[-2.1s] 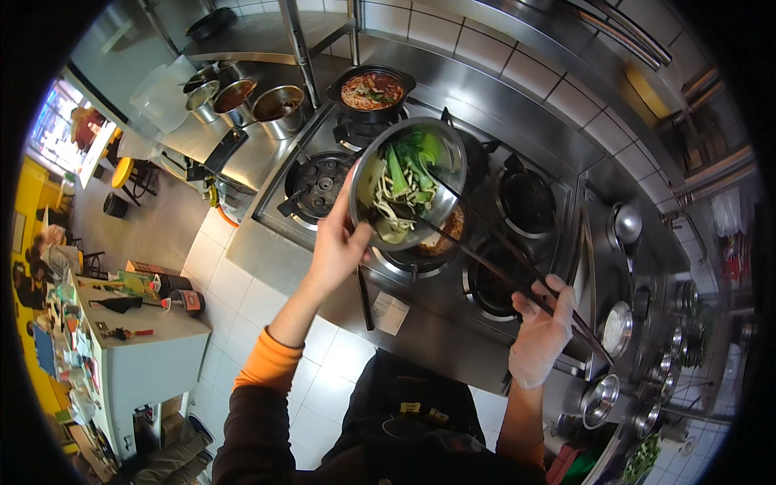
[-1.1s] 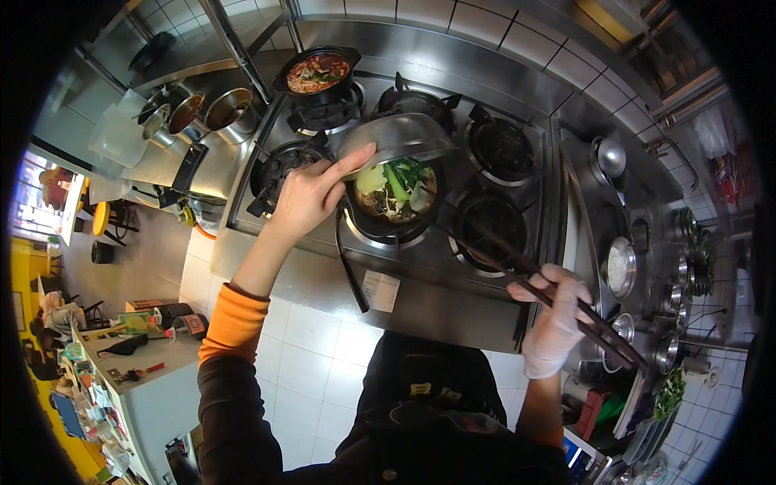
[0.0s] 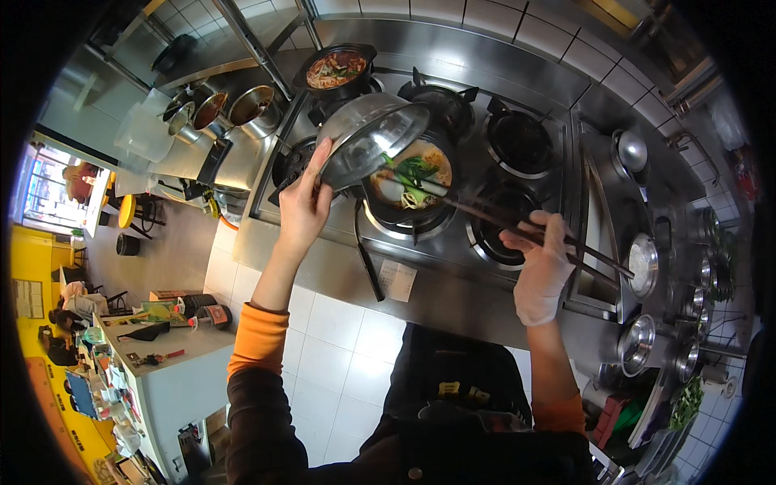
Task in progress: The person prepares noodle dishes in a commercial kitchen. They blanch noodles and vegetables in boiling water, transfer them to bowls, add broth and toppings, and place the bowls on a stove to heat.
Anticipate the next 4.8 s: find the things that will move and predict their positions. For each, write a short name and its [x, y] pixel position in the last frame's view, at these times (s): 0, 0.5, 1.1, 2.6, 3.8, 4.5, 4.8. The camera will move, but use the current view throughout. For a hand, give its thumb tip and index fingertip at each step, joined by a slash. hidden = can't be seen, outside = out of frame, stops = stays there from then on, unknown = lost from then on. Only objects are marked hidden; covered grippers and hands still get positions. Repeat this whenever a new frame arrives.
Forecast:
steel mixing bowl: [371, 139] [356, 116] [381, 140] [642, 339] stops
steel noodle bowl: [643, 266] [643, 266] [643, 266] [631, 265] [364, 147] [344, 139] [315, 131]
long dark chopsticks: [509, 224] [464, 160] [483, 206] [668, 318] [483, 158] [521, 206] [483, 259]
left hand: [321, 185]/[322, 141] [322, 164]/[310, 138] [327, 191]/[336, 150] [611, 281]/[604, 266] [349, 191]/[318, 145] [330, 182]/[304, 138] [312, 176]/[269, 147]
right hand: [554, 211]/[535, 212] [532, 173]/[512, 171] [550, 221]/[534, 223] [681, 325]/[674, 319] [551, 174]/[524, 171] [525, 186]/[508, 190] [462, 258]/[456, 244]

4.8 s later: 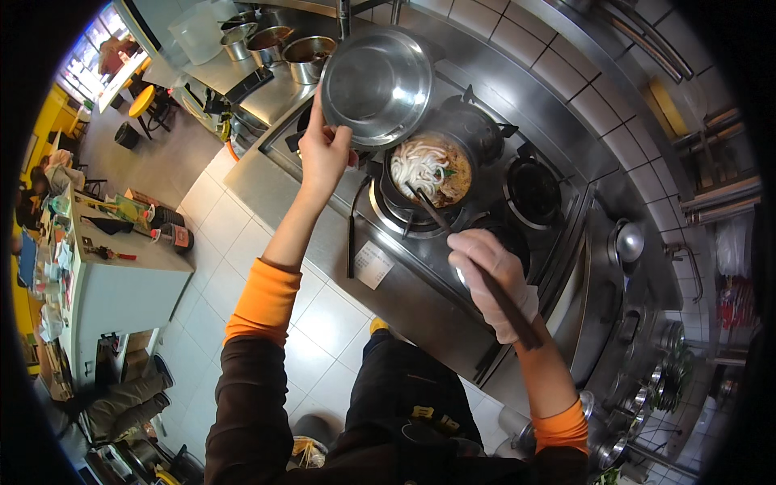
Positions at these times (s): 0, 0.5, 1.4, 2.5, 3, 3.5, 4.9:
steel mixing bowl: [584, 405] [584, 405] [584, 405] [584, 405] [584, 405] [584, 405] [579, 429]
steel noodle bowl: [376, 87] [325, 81] [282, 101] [281, 111] [274, 118] [266, 129] [576, 425]
long dark chopsticks: [475, 267] [549, 245] [537, 253] [517, 247] [550, 254] [557, 257] outside
left hand: [344, 130]/[320, 86] [299, 130]/[281, 102] [253, 162]/[244, 152] [251, 171]/[240, 160] [246, 178]/[234, 165] [242, 194]/[226, 178] [554, 426]/[559, 412]
right hand: [456, 259]/[456, 243] [573, 235]/[558, 227] [566, 248]/[546, 236] [543, 245]/[530, 239] [593, 264]/[571, 254] [608, 269]/[579, 260] outside

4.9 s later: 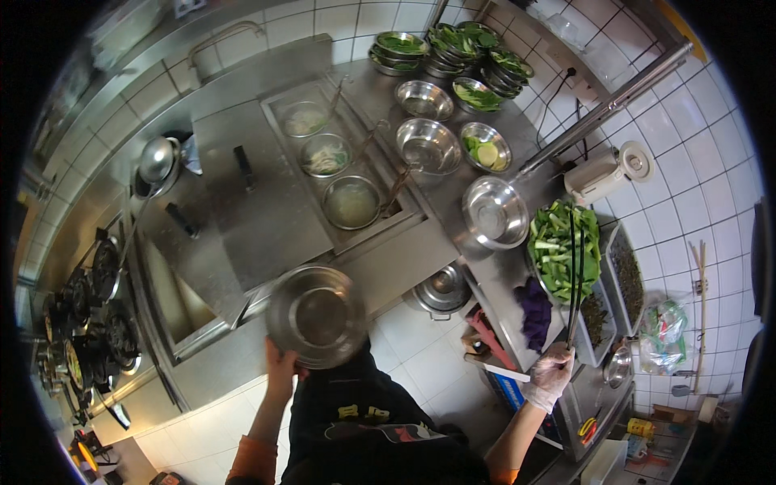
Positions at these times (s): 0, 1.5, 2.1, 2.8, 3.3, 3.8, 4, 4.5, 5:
steel mixing bowl: [316, 319] [487, 128] [511, 163] hidden hidden hidden hidden hidden hidden
steel noodle bowl: [316, 315] [475, 178] [498, 215] [465, 191] hidden hidden hidden hidden hidden
long dark chopsticks: [575, 285] [514, 65] [539, 83] [522, 94] hidden hidden hidden [405, 64] [363, 125]
empty steel bowl: [423, 99] [423, 99] [423, 99] [420, 110] [462, 160] [464, 177] [464, 184] stops
empty steel bowl: [428, 148] [481, 165] [502, 199] hidden hidden hidden hidden hidden hidden
left hand: [296, 349]/[286, 331] [449, 204]/[437, 199] [468, 220]/[454, 207] [415, 131]/[406, 138] [461, 180]/[441, 173] [436, 242]/[423, 230] [382, 292]/[372, 282] [340, 299]/[348, 295] [350, 304]/[368, 314]
right hand: [574, 350]/[570, 347] [554, 112]/[549, 112] [564, 125]/[560, 123] [551, 138]/[546, 133] [549, 119]/[544, 120] [525, 115]/[514, 110] [489, 132]/[483, 125] [478, 61]/[461, 61] [352, 120]/[355, 128]

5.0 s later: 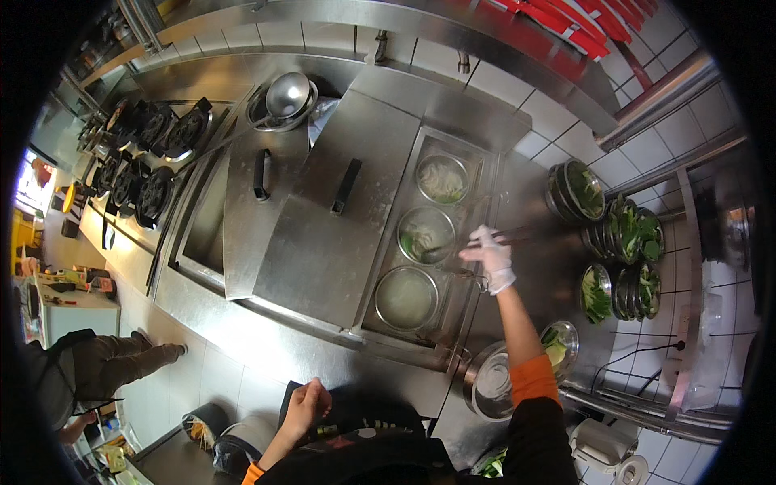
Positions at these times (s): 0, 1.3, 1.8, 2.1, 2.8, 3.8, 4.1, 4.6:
long dark chopsticks: [483, 242] [481, 239] [493, 238] [471, 246] [449, 344] stops
empty steel bowl: [495, 381] [495, 381] [495, 381] [495, 381] [495, 381] [495, 381] [495, 405] [498, 410]
left hand: [319, 382]/[324, 399] [273, 418]/[276, 423] [264, 419]/[268, 423] [244, 424]/[254, 425] [256, 371]/[260, 378] [404, 411]/[402, 405] [459, 399]/[453, 386] [478, 406]/[485, 385]
right hand: [478, 230]/[473, 239] [475, 228]/[468, 231] [501, 224]/[494, 228] [463, 233]/[459, 241] [448, 351]/[447, 344] [535, 326]/[539, 329] [547, 324]/[541, 330] [556, 315]/[550, 315]

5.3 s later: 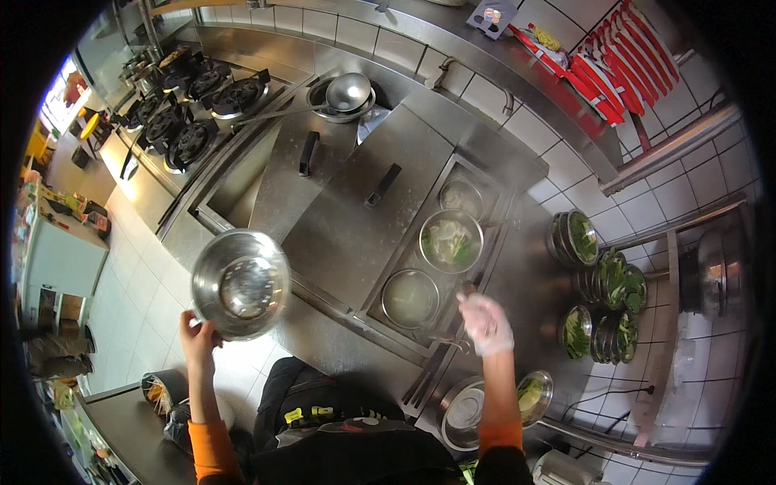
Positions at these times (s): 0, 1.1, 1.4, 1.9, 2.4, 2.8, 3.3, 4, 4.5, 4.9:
long dark chopsticks: [433, 361] [433, 361] [433, 361] hidden hidden hidden [492, 271] [498, 254] [478, 234] [502, 246]
empty steel bowl: [240, 285] [176, 273] [177, 275] [180, 283] [214, 261] [225, 265] [233, 267] [218, 270] [214, 278] [200, 281]
round strainer basket with handle: [451, 240] [460, 231] [457, 239] [415, 295] [424, 278] [430, 264] [439, 247] stops
left hand: [211, 321]/[202, 314] [165, 317]/[162, 320] [164, 318]/[163, 319] [168, 327]/[165, 328] [213, 297]/[201, 295] [220, 298]/[209, 299] [210, 312]/[200, 312] [196, 319]/[186, 318] [192, 325]/[185, 324] [185, 330]/[177, 330]
right hand: [477, 297]/[465, 292] [478, 296]/[469, 292] [476, 305]/[464, 306] [459, 343]/[460, 348] [431, 367]/[435, 347] [452, 342]/[454, 334] [493, 263]/[488, 262] [492, 245]/[488, 249] [460, 225]/[456, 232] [502, 237]/[499, 242]

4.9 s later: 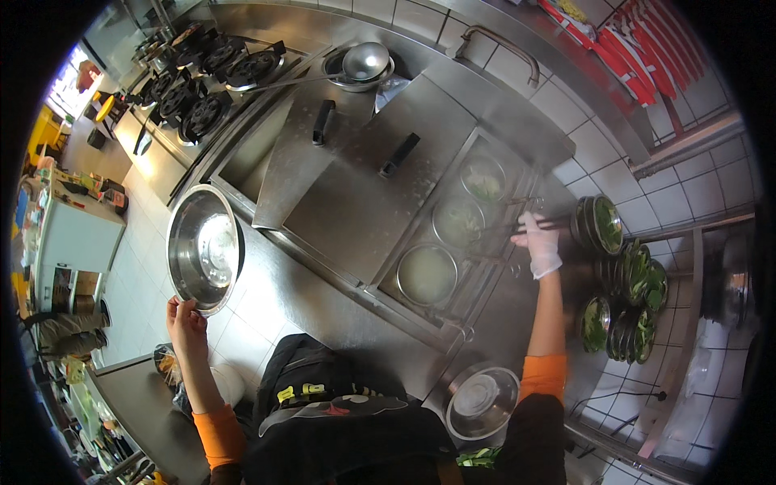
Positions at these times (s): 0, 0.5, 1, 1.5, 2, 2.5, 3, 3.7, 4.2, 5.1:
long dark chopsticks: [524, 226] [519, 247] [555, 281] [455, 328] stops
empty steel bowl: [204, 250] [200, 244] [217, 229] [239, 212] [231, 233] [236, 236] [223, 252] [219, 248] [216, 226] [201, 238]
round strainer basket with handle: [458, 221] [458, 221] [458, 221] [458, 221] [458, 221] [458, 221] [458, 221] [458, 221] [463, 216] [497, 187]
round strainer basket with handle: [483, 178] [483, 178] [483, 178] [483, 178] [489, 170] [503, 164] [486, 174] [482, 177] [482, 177] hidden
left hand: [189, 300]/[181, 300] [185, 294]/[177, 296] [196, 279]/[189, 278] [210, 260]/[201, 256] [209, 285]/[198, 281] [210, 287]/[199, 282] [203, 304]/[192, 302] [201, 303]/[189, 301] [195, 276]/[184, 275] [182, 285]/[174, 283]
right hand: [524, 216]/[521, 221] [543, 243]/[545, 243] [580, 285]/[573, 284] [482, 323]/[477, 314] [517, 201]/[515, 207] [524, 237]/[529, 241] [511, 209]/[508, 204] [541, 226]/[521, 231] [490, 251]/[499, 260] [506, 278]/[518, 280]

